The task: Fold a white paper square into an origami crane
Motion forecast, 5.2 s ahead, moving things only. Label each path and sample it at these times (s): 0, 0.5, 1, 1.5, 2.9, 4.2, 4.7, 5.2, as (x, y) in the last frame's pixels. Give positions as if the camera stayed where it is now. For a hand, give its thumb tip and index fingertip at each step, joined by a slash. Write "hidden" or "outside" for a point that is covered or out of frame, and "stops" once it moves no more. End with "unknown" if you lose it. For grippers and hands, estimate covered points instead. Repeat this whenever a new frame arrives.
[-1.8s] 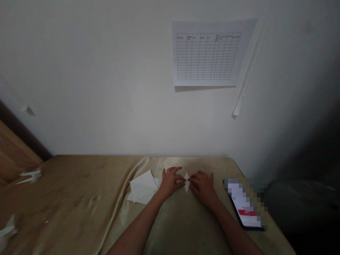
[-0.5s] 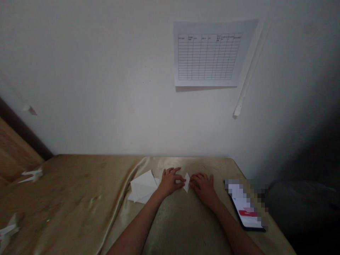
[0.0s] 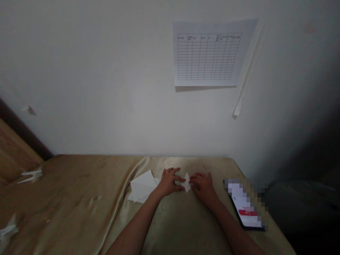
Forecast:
left hand: (184, 191)/(185, 181) (184, 190)/(185, 181) (185, 186)/(184, 181) (185, 184)/(185, 182) (186, 185)/(187, 184) (189, 177)/(188, 174) stops
right hand: (193, 185)/(189, 184) (191, 189)/(189, 188) (190, 189)/(188, 189) (191, 188)/(188, 188) (193, 182)/(191, 182) (194, 176)/(194, 173) stops

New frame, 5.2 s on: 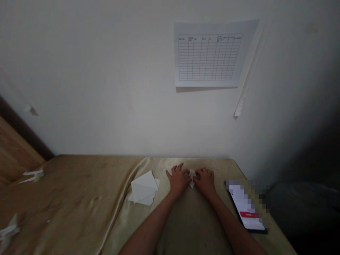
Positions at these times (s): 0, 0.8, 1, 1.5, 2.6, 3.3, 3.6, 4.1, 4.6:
left hand: (190, 179)/(190, 174) (188, 178)/(188, 176) (188, 179)/(188, 177) (188, 185)/(189, 178) (191, 190)/(188, 177) (190, 181)/(189, 176) (190, 177)/(190, 176) (189, 174)/(189, 174) (190, 177)/(190, 175)
right hand: (195, 177)/(195, 174) (195, 181)/(193, 177) (194, 181)/(193, 178) stops

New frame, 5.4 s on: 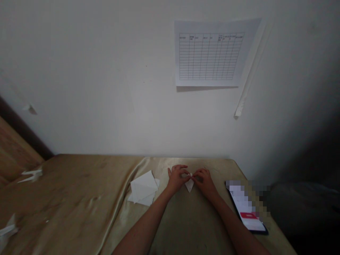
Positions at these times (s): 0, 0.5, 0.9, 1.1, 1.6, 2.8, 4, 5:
right hand: (192, 177)/(192, 178) (194, 179)/(193, 179) (196, 178)/(193, 179) (195, 178)/(193, 179) (197, 175)/(196, 176) (195, 178)/(194, 178) (190, 183)/(193, 179) (193, 191)/(193, 179)

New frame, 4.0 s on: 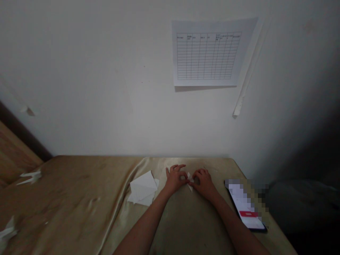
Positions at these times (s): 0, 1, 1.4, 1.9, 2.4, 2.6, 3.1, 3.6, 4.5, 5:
right hand: (190, 183)/(193, 179) (192, 191)/(192, 179) (193, 182)/(193, 179) (193, 178)/(193, 179) (193, 179)/(193, 179) (193, 177)/(192, 178) (192, 177)/(192, 178) (192, 178)/(191, 179) (192, 176)/(192, 176) (193, 175)/(193, 175)

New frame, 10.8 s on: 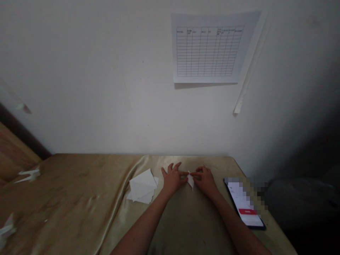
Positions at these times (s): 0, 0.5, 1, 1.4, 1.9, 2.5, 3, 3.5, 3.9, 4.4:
left hand: (187, 180)/(189, 174) (188, 180)/(189, 171) (187, 180)/(187, 168) (187, 179)/(187, 176) (188, 181)/(187, 176) (191, 189)/(188, 176) (192, 181)/(187, 177) (193, 189)/(187, 175) (191, 195)/(187, 176) (188, 180)/(187, 176)

